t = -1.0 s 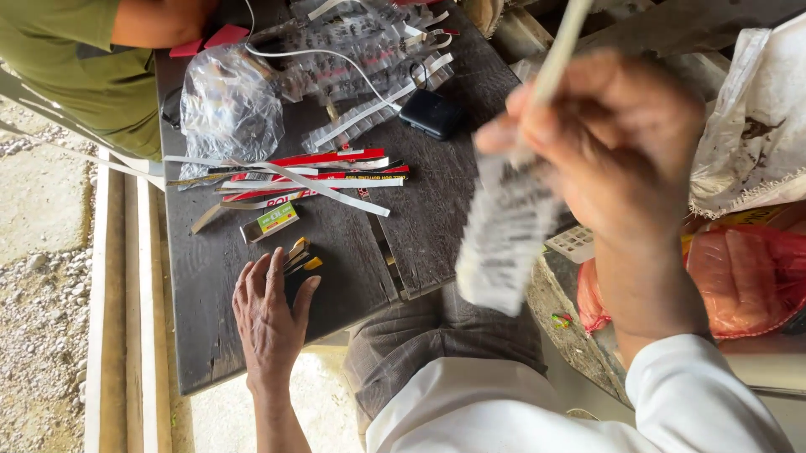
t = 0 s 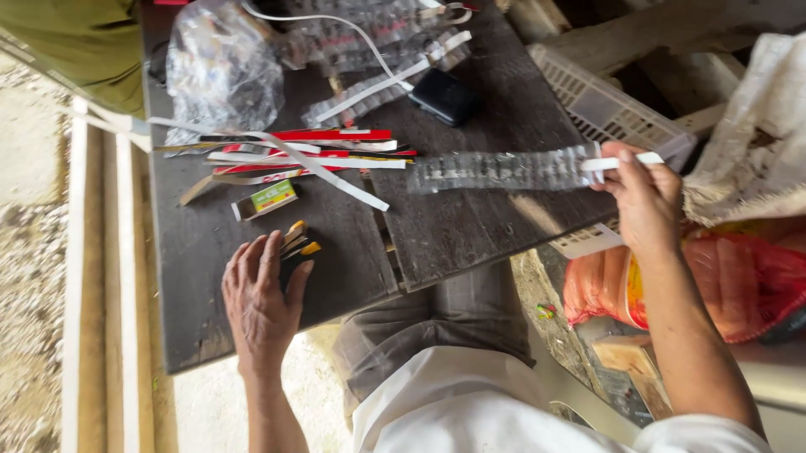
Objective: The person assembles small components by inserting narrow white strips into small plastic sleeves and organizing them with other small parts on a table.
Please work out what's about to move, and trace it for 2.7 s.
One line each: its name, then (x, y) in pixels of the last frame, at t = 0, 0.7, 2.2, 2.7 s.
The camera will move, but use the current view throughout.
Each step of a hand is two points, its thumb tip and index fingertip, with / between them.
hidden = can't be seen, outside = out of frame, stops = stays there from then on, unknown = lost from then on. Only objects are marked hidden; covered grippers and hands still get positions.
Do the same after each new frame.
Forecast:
strip of clear plastic sachets on a white tab: (523, 169) (516, 195) (492, 180) (491, 172)
left hand: (305, 265)/(276, 235) (260, 198)/(250, 168) (315, 78)/(303, 39) (413, 17)/outside
right hand: (624, 153)/(611, 151) (605, 223)/(588, 204) (576, 210)/(560, 183) (574, 209)/(560, 181)

